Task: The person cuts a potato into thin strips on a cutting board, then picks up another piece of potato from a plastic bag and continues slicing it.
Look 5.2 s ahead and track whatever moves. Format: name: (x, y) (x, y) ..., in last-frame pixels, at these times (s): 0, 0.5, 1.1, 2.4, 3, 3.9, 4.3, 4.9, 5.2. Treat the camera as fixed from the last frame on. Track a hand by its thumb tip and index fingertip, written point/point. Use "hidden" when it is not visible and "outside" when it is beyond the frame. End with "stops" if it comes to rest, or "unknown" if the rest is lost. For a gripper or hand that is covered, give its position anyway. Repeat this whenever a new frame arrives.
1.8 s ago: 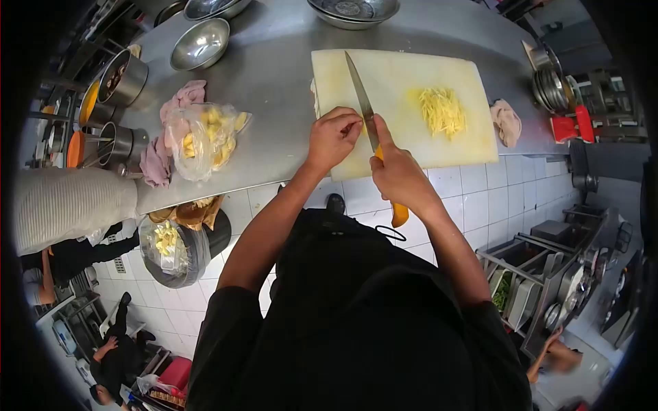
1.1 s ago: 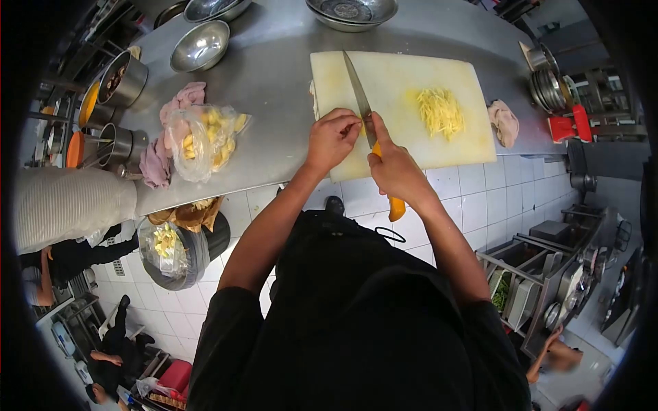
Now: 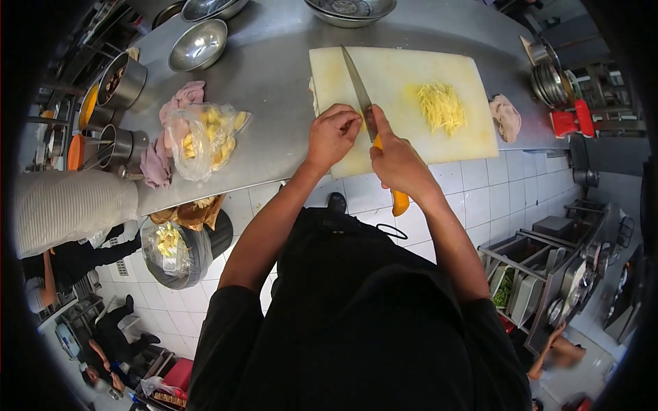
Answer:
chef's knife with orange handle: (371, 124) (370, 125) (370, 126) (363, 111) (366, 114) (370, 124) stops
right hand: (379, 151)/(379, 111) (379, 150)/(378, 109) (378, 150)/(377, 110) (369, 137)/(371, 97) (373, 144)/(374, 103) (380, 151)/(378, 111) stops

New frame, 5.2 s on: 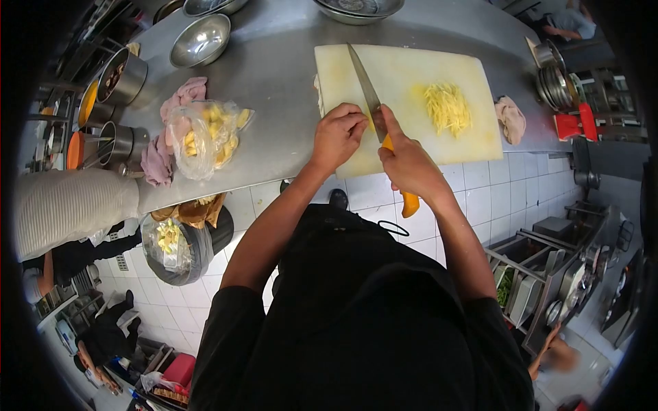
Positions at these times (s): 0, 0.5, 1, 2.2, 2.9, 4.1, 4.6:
right hand: (387, 153)/(388, 113) (397, 141)/(399, 110) (397, 138)/(397, 110) (387, 146)/(392, 114) (379, 147)/(386, 113) (378, 140)/(383, 105) (381, 140)/(386, 106)

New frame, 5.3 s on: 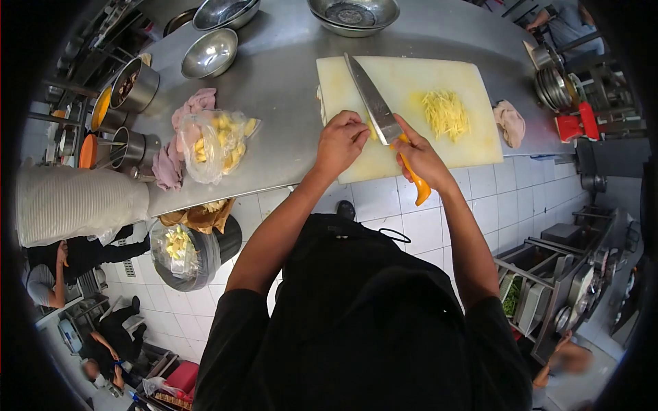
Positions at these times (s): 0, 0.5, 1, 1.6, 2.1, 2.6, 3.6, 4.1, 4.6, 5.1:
chef's knife with orange handle: (386, 124) (386, 129) (376, 129) (372, 123) (375, 116) (384, 119) (385, 129) (385, 139) (383, 138) (391, 129)
right hand: (396, 143)/(395, 118) (393, 149)/(394, 122) (380, 152)/(386, 117) (373, 147)/(382, 112) (379, 137)/(383, 103) (390, 137)/(391, 109) (392, 151)/(392, 122) (392, 163)/(395, 133) (390, 164)/(394, 132) (399, 155)/(401, 123)

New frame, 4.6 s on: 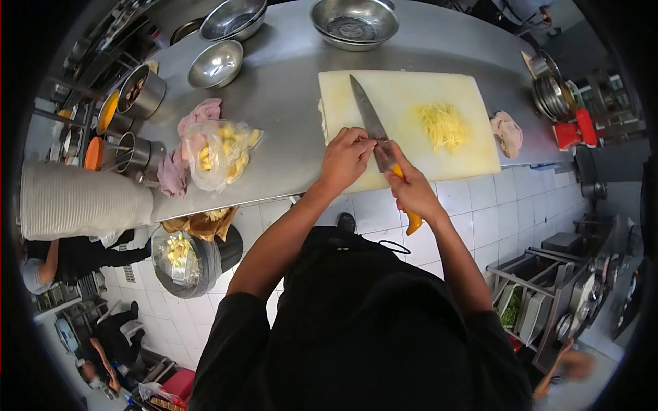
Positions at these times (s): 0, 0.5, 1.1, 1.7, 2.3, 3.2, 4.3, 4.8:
chef's knife with orange handle: (381, 150) (389, 141) (416, 154) (420, 163) (423, 187) (411, 184) (379, 124) (383, 136)
left hand: (371, 147)/(373, 142) (370, 148)/(371, 143) (386, 152)/(381, 120) (382, 152)/(386, 127) (382, 146)/(373, 119) (369, 140)/(373, 134) stops
right hand: (388, 175)/(393, 144) (397, 166)/(399, 135) (420, 179)/(426, 152) (423, 190)/(427, 163) (430, 219)/(430, 187) (415, 211)/(421, 176) (384, 148)/(388, 114) (384, 155)/(389, 120)

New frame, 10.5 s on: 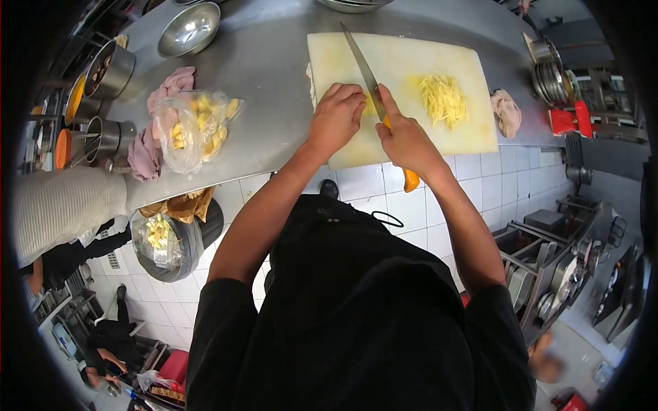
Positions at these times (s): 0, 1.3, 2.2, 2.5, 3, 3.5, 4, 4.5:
chef's knife with orange handle: (379, 105) (378, 103) (376, 100) (374, 99) (369, 93) (367, 94) (370, 102) (366, 96)
right hand: (382, 129)/(386, 89) (381, 126)/(385, 86) (379, 121)/(382, 83) (376, 121)/(380, 81) (372, 117)/(376, 78) (371, 118)/(374, 79) stops

